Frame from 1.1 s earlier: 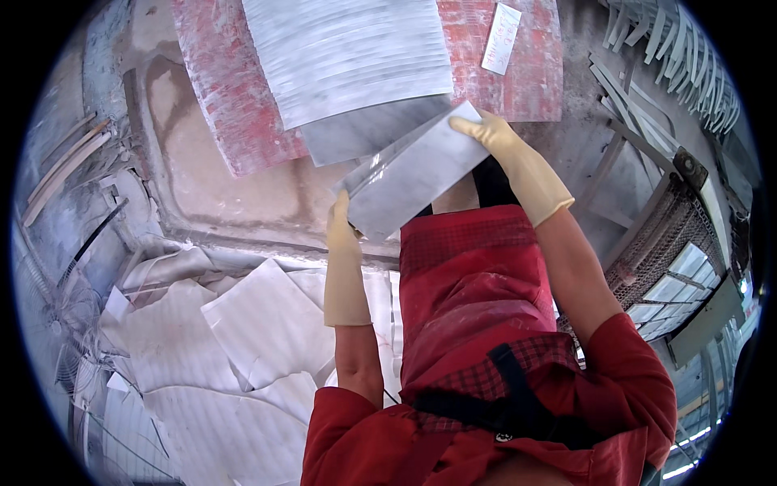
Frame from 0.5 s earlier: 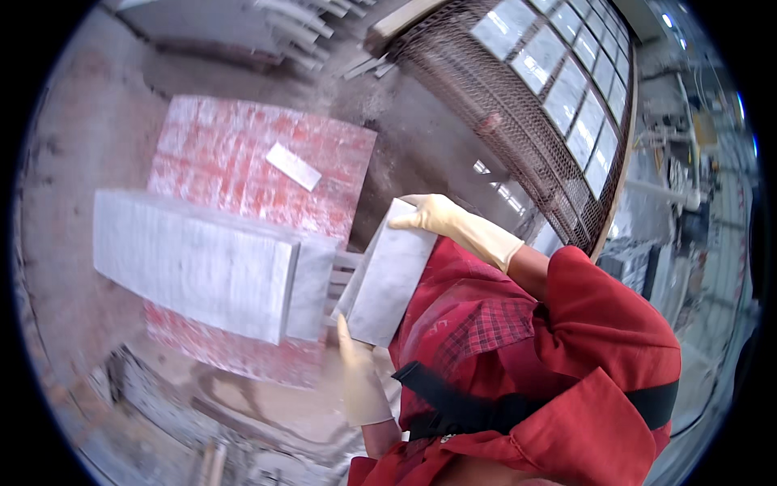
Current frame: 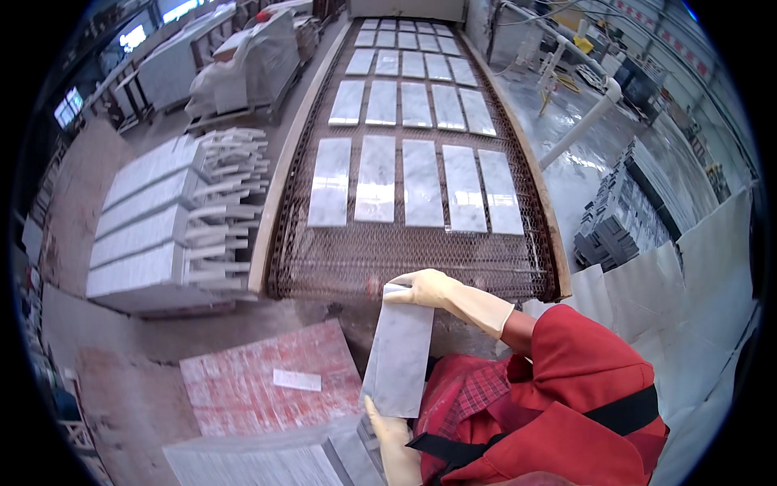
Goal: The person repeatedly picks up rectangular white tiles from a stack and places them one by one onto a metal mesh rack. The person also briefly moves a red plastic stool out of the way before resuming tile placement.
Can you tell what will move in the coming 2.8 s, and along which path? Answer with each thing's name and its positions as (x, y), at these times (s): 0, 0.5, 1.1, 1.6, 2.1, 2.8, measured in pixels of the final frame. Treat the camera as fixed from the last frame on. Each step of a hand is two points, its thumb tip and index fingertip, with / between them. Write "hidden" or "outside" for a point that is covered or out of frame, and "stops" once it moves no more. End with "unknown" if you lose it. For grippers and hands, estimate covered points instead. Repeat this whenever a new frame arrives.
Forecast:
small stack of white marble tiles: (399, 352) (413, 320) (416, 318) (417, 315) (413, 315) (402, 313)
left hand: (363, 396)/(378, 381) (378, 364)/(396, 350) (383, 357)/(400, 344) (391, 357)/(397, 346) (386, 363)/(398, 347) (377, 364)/(394, 350)
right hand: (388, 301)/(393, 284) (407, 262)/(408, 253) (407, 262)/(406, 250) (409, 260)/(407, 249) (404, 254)/(403, 246) (427, 209)/(421, 185)

